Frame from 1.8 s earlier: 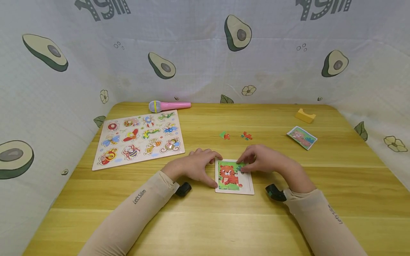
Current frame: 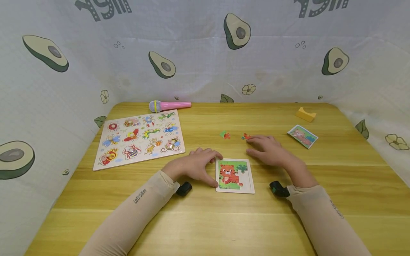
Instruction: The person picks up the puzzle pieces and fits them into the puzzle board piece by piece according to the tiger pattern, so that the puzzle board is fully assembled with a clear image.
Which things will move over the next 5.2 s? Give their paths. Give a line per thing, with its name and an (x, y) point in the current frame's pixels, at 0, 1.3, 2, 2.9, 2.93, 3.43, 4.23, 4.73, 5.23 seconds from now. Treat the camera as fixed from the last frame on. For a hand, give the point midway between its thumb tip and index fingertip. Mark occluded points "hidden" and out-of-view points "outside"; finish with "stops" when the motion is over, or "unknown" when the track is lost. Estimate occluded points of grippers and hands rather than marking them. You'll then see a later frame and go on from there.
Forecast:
orange tiger-striped puzzle piece: (247, 137) (248, 146) (249, 151) (250, 151) (250, 151) (249, 152) (249, 160) (243, 178) (242, 176)
right hand: (255, 146) (257, 148) (258, 148) (259, 152) (259, 152) (258, 152) (258, 163) (254, 180) (253, 179)

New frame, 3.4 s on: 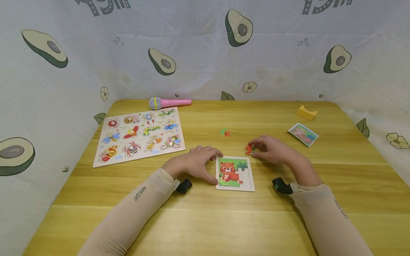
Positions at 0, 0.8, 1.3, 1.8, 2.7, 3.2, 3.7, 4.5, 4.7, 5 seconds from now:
orange tiger-striped puzzle piece: (249, 149) (249, 158) (243, 176) stops
right hand: (258, 150) (258, 160) (254, 178) (253, 176) (250, 174) stops

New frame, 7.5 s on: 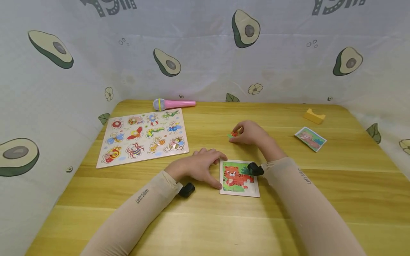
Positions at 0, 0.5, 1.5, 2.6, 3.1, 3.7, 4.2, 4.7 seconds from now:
green and orange puzzle piece: (233, 135) (232, 135) (245, 149) (249, 185) stops
right hand: (240, 137) (240, 137) (253, 151) (258, 186) (257, 189) (255, 184) stops

